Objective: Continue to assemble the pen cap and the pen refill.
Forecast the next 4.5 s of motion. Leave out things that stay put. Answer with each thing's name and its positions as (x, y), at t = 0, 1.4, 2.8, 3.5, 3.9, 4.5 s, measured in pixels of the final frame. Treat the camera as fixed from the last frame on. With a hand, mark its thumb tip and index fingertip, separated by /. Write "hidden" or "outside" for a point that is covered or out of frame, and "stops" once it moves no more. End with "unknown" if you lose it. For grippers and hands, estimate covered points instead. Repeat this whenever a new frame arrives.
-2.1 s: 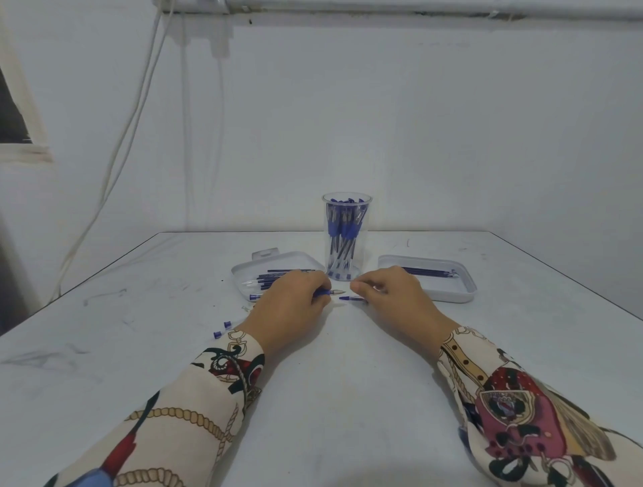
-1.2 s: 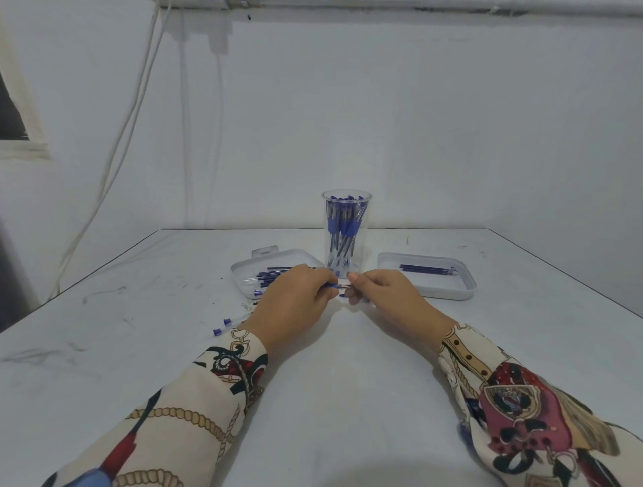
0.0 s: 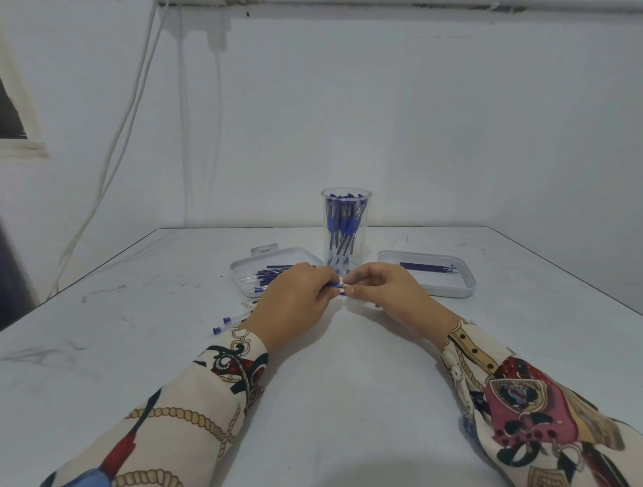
clear pen with blue grip: (330, 285) (325, 283) (326, 281) (300, 269) (277, 256) (266, 250)
small pen tip cone: (346, 286) hidden (356, 301) stops
blue ink refill: hidden hidden (347, 279) (358, 267) (348, 264) (290, 266)
left hand: (339, 281)/(338, 279) (331, 275)/(332, 273) (328, 277)/(332, 269) (295, 263)/(303, 262) (270, 251)/(279, 246) (261, 245)/(267, 239)
right hand: (344, 288)/(345, 282) (357, 299)/(352, 296) (357, 276)/(347, 273) (389, 262)/(381, 265) (376, 256)/(369, 259) (314, 257)/(304, 260)

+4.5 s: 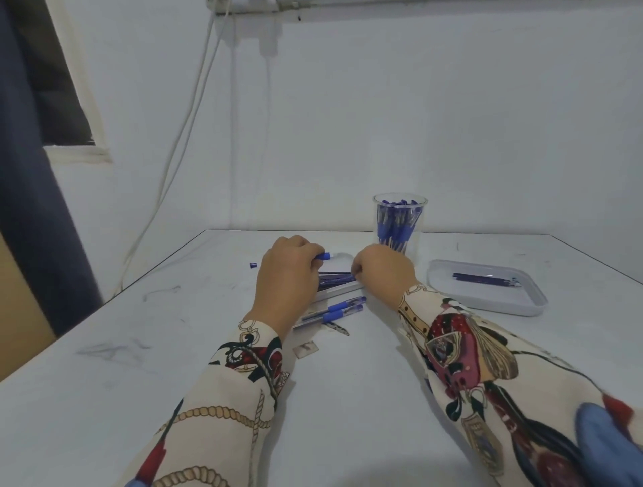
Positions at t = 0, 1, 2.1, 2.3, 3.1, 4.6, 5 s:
clear pen with blue grip: (320, 257) (377, 285) (372, 281) (372, 280) (374, 280) (391, 269) (395, 271)
dark blue ink refill: (484, 280) (484, 280) (467, 275) (448, 270) (433, 281) (423, 272) (424, 274)
left hand: (315, 252)/(320, 246) (373, 281)/(377, 275) (369, 275)/(373, 269) (369, 274)/(372, 267) (370, 276)/(375, 267) (383, 268)/(384, 261) (386, 271)/(388, 263)
right hand: (364, 265)/(353, 267) (492, 287)/(476, 286) (473, 270)/(465, 274) (444, 266)/(437, 269) (427, 274)/(417, 278) (423, 273)/(425, 271) (420, 269)/(416, 271)

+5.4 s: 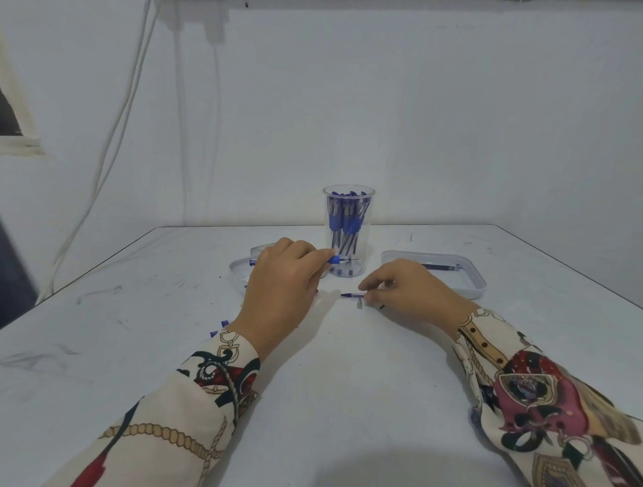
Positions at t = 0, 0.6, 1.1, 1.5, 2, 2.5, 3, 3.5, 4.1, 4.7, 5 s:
clear pen with blue grip: (333, 260) (330, 258) (334, 258) (337, 259) (339, 259) (340, 259) (342, 261) (340, 261) (328, 263) (322, 267) (330, 269)
blue and clear pen cap: (354, 295) (354, 295) (354, 295) (354, 295) (354, 295) (354, 295) (354, 295) (354, 295) (355, 294) (348, 265) (347, 268)
small pen tip cone: (360, 303) (361, 258) (357, 258) (352, 258) (355, 258) (355, 259) (355, 260) (353, 260) (342, 264) hidden hidden
left hand: (324, 261)/(327, 253) (321, 260)/(325, 252) (325, 259)/(328, 251) (328, 260)/(330, 251) (329, 261)/(332, 252) (332, 261)/(333, 253) (333, 263)/(335, 253) (332, 262)/(333, 253) (322, 264)/(322, 260) (311, 270)/(316, 267) (321, 271)/(324, 267)
right hand: (363, 295)/(357, 291) (363, 257)/(362, 251) (358, 259)/(357, 253) (353, 251)/(350, 258) (353, 259)/(352, 259) (359, 242)/(349, 270) (356, 243)/(358, 280) (354, 250)/(350, 267) (362, 290)/(358, 287) (362, 264)/(350, 263) (354, 266)/(345, 262)

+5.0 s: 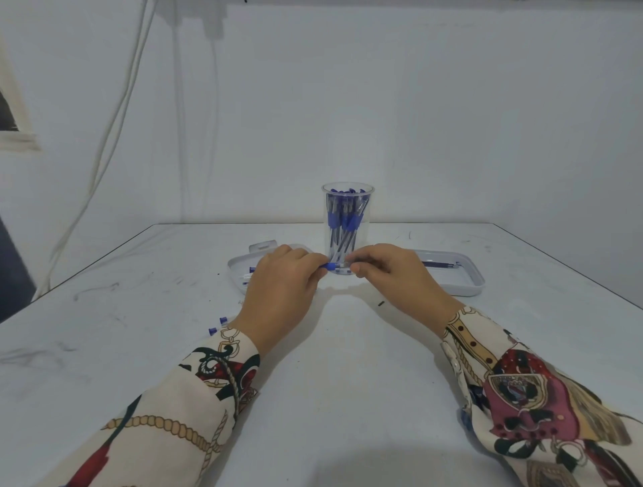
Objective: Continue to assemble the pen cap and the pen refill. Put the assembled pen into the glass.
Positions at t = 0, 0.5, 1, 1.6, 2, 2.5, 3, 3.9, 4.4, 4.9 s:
clear pen with blue grip: (329, 266) (335, 265) (335, 270) (340, 261) (335, 263) (396, 165) (353, 201) hidden hidden hidden
blue and clear pen cap: (346, 265) (350, 259) (349, 251) (349, 251) (346, 252) (427, 153) (356, 177) hidden hidden hidden
second clear pen with blue grip: hidden hidden hidden hidden hidden (281, 305) (281, 305) (281, 305) (306, 301) (323, 308)
second blue and clear pen cap: hidden hidden hidden hidden hidden (303, 296) (303, 296) (303, 296) (312, 300) (337, 309)
left hand: (320, 268)/(323, 264) (335, 261)/(343, 257) (341, 246)/(351, 255) (343, 253)/(351, 257) (343, 261)/(347, 255) (325, 224)/(303, 203) (352, 211)/(330, 194) (311, 264)/(314, 255) (302, 288)/(303, 294) (329, 305)/(327, 296)
right hand: (353, 263)/(344, 259) (354, 268)/(355, 241) (354, 253)/(352, 244) (352, 256)/(351, 247) (356, 246)/(356, 240) (441, 154)/(447, 149) (362, 168)/(360, 165) (359, 243)/(350, 252) (360, 274)/(351, 280) (344, 301)/(339, 302)

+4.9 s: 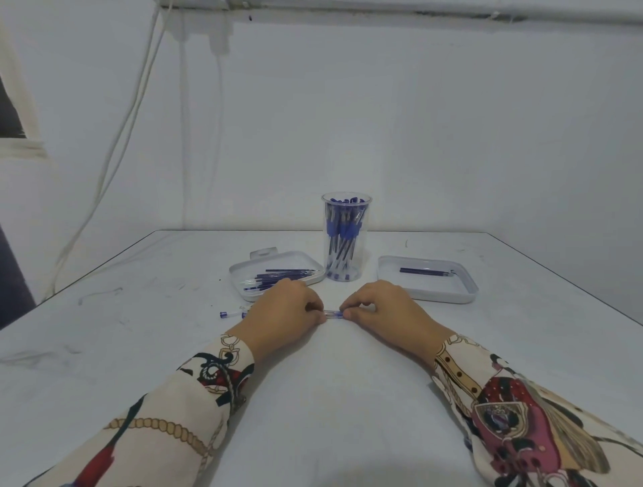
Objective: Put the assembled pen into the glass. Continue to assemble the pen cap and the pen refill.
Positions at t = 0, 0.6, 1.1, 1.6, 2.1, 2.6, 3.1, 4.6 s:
second clear pen with blue grip: (321, 313) (333, 301) (335, 300) (316, 289) (319, 293) (327, 294) stops
second blue and clear pen cap: (336, 314) (343, 301) (345, 301) (356, 291) (350, 298) hidden hidden (349, 299)
second small pen tip cone: hidden hidden hidden (324, 288) (333, 292) (339, 295) stops
left hand: (328, 311)/(326, 302) (341, 294)/(338, 297) (342, 296)/(335, 296) (313, 282)/(320, 274) (318, 287)/(324, 288) (329, 291)/(336, 285) stops
right hand: (343, 307)/(338, 307) (346, 289)/(340, 303) (346, 289)/(341, 301) (364, 287)/(363, 283) (359, 291)/(359, 291) (340, 290)/(338, 304) (339, 295)/(340, 294) (344, 295)/(343, 289)

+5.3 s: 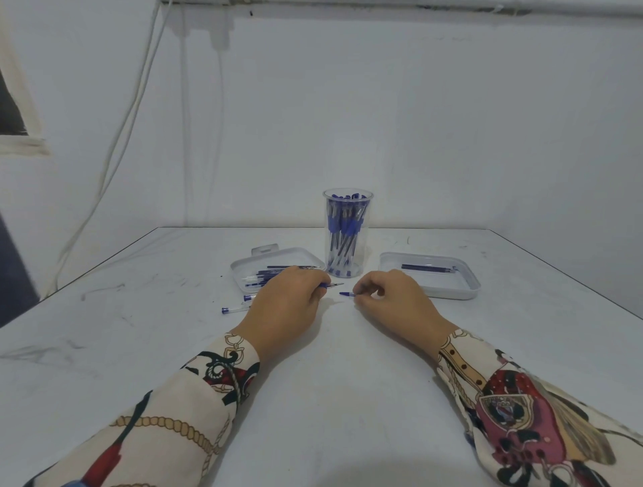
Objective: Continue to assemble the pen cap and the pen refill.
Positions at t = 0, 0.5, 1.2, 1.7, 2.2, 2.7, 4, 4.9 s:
second clear pen with blue grip: (323, 285) (325, 286) (329, 290) (320, 284) (306, 275) (281, 269) (278, 256) (310, 273)
second dark blue ink refill: (338, 284) (339, 285) (341, 289) (344, 284) (359, 273) (358, 265) (289, 265) hidden
left hand: (321, 279)/(329, 274) (323, 278)/(332, 273) (331, 285)/(336, 277) (317, 283)/(322, 277) (302, 274)/(309, 270) (272, 266)/(283, 263) (265, 258)/(276, 253) (300, 272)/(308, 270)
right hand: (359, 294)/(352, 293) (352, 296)/(346, 284) (346, 285)/(339, 280) (357, 279)/(349, 277) (383, 268)/(375, 269) (386, 258)/(377, 260) (332, 253)/(323, 254) (425, 272)/(410, 273)

